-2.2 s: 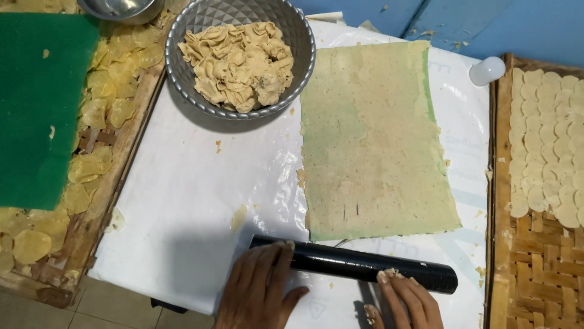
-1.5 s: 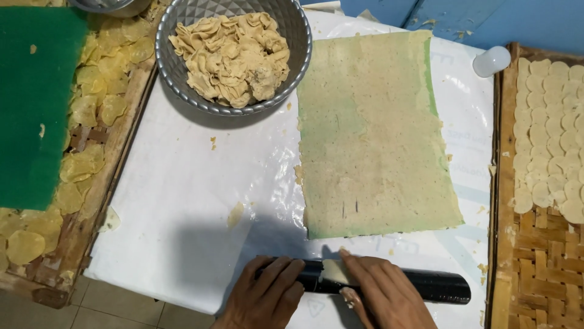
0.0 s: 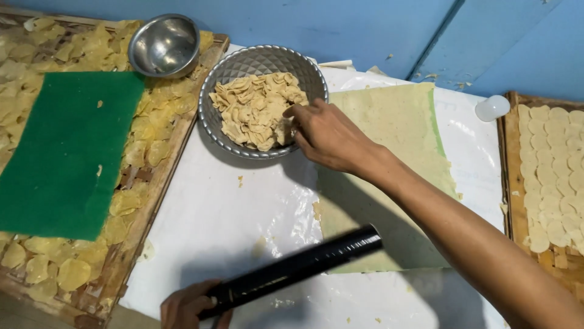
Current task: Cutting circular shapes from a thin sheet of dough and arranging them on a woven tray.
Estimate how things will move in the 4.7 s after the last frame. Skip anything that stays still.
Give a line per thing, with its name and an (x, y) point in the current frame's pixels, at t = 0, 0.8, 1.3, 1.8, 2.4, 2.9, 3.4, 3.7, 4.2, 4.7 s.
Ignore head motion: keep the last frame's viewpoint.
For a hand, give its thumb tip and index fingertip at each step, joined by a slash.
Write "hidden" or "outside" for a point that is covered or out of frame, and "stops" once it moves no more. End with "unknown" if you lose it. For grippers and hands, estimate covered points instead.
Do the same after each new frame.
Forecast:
black rolling pin: (290, 271) (388, 214) (397, 250) (397, 293) (263, 242) (250, 217) (241, 218) (243, 217) (253, 211) (192, 208)
left hand: (227, 302)/(210, 307) (362, 233)/(342, 207) (363, 291)/(349, 239) (347, 306)/(346, 280) (230, 291)/(210, 265) (224, 258)/(199, 242) (218, 261)/(192, 241) (217, 260)/(192, 241) (222, 254)/(198, 238) (190, 257)/(159, 250)
right hand: (294, 130)/(288, 120) (425, 191)/(427, 165) (439, 277)/(444, 234) (480, 312)/(489, 285) (488, 282)/(485, 262) (489, 231)/(497, 220) (482, 185)/(471, 198) (482, 171)/(479, 188) (504, 192)/(490, 184) (476, 216)/(478, 212)

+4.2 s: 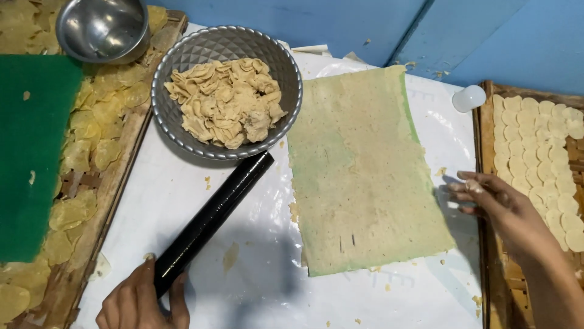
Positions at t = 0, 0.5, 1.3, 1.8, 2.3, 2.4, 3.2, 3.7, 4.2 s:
black rolling pin: (212, 222) (141, 222) (145, 209) stops
green plastic sheet covered with thin dough: (365, 170) (365, 170) (372, 168) (380, 170) (381, 168) (380, 169) (379, 167) (379, 169) (377, 173)
left hand: (178, 272)/(149, 256) (141, 278)/(101, 273) (356, 299)/(333, 265) (332, 269)/(328, 252) (319, 240)/(317, 229) (324, 226)/(321, 221) (318, 188)/(320, 198) (294, 187)/(292, 179) (217, 124)/(217, 123)
right hand: (473, 189)/(459, 180) (446, 213)/(447, 207) (427, 282)/(422, 275) (379, 297)/(369, 262) (398, 294)/(390, 270) (404, 297)/(393, 272) (412, 294)/(394, 262) (402, 287)/(378, 271) (366, 307)/(356, 302)

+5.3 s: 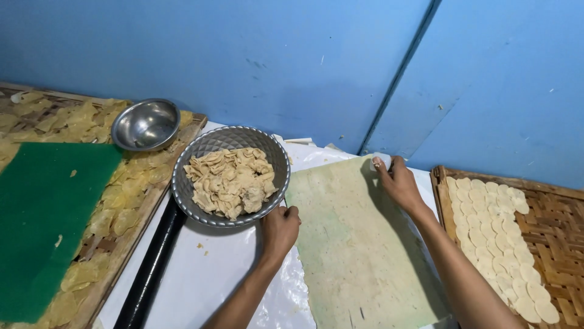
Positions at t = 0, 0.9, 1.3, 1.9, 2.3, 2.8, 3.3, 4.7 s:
green plastic sheet covered with thin dough: (358, 245) (359, 267) stops
small white plastic cup cutter: hidden (331, 213) (311, 209) (307, 204) (338, 203) (324, 207) (323, 209) (337, 207)
left hand: (291, 213)/(297, 220) (287, 212)/(294, 195) (288, 212)/(295, 193) (290, 213)/(295, 195) (289, 217)/(299, 202) (289, 216)/(297, 205) (287, 213)/(295, 201) (285, 216)/(295, 208)
right hand: (376, 159)/(385, 166) (329, 223)/(333, 200) (307, 215)/(315, 199) (301, 212)/(315, 202) (332, 212)/(336, 192) (319, 215)/(327, 198) (319, 215)/(328, 202) (331, 211)/(342, 200)

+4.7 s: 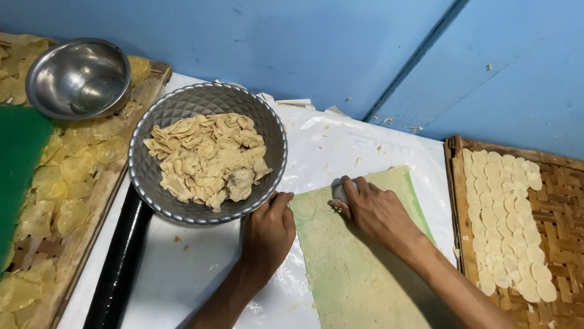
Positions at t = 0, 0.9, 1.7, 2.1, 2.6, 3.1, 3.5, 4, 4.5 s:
small white plastic cup cutter: (340, 193) (361, 186) (394, 187) (380, 183) (385, 180) (402, 178) (399, 174) (377, 215) (306, 230)
right hand: (334, 200)/(347, 185) (354, 192)/(370, 186) (388, 194)/(398, 179) (374, 188)/(388, 179) (384, 185)/(391, 176) (399, 183)/(408, 168) (392, 181)/(406, 172) (375, 227)/(382, 207) (300, 243)/(313, 223)

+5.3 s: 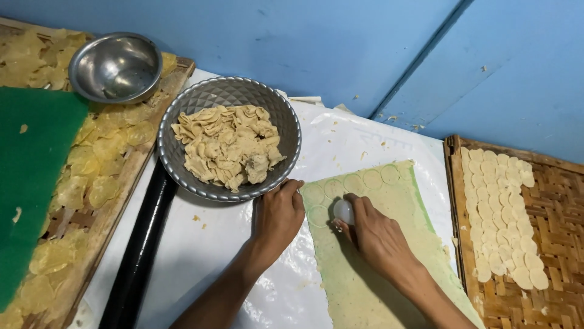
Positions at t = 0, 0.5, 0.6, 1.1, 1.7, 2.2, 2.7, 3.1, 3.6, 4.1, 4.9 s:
small white plastic cup cutter: (342, 211) (334, 207) (336, 209) (353, 206) (353, 203) (355, 204) (376, 199) (375, 196) (395, 193) (392, 191) (415, 190)
right hand: (338, 220)/(347, 199) (327, 217)/(343, 205) (328, 217)/(343, 205) (349, 215)/(356, 200) (350, 210)/(361, 198) (354, 209)/(359, 197) (374, 204)/(381, 192) (374, 202)/(378, 191) (394, 204)/(397, 190) (386, 197)/(397, 189) (411, 195)/(420, 182)

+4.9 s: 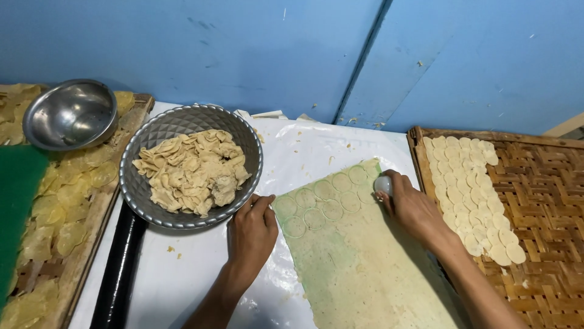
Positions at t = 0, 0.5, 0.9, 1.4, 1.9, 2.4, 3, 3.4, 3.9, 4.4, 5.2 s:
small white plastic cup cutter: (382, 186) (378, 185) (326, 239) (293, 242) (305, 244) (317, 239) (317, 239) (343, 235) (335, 232) (339, 229) (358, 227)
right hand: (378, 192)/(386, 178) (377, 190)/(383, 181) (327, 249)/(329, 224) (287, 254)/(300, 234) (300, 253)/(308, 232) (310, 250)/(323, 230) (310, 251)/(319, 229) (339, 246)/(342, 224) (328, 241)/(338, 226) (335, 236)/(343, 224) (356, 235)/(359, 220)

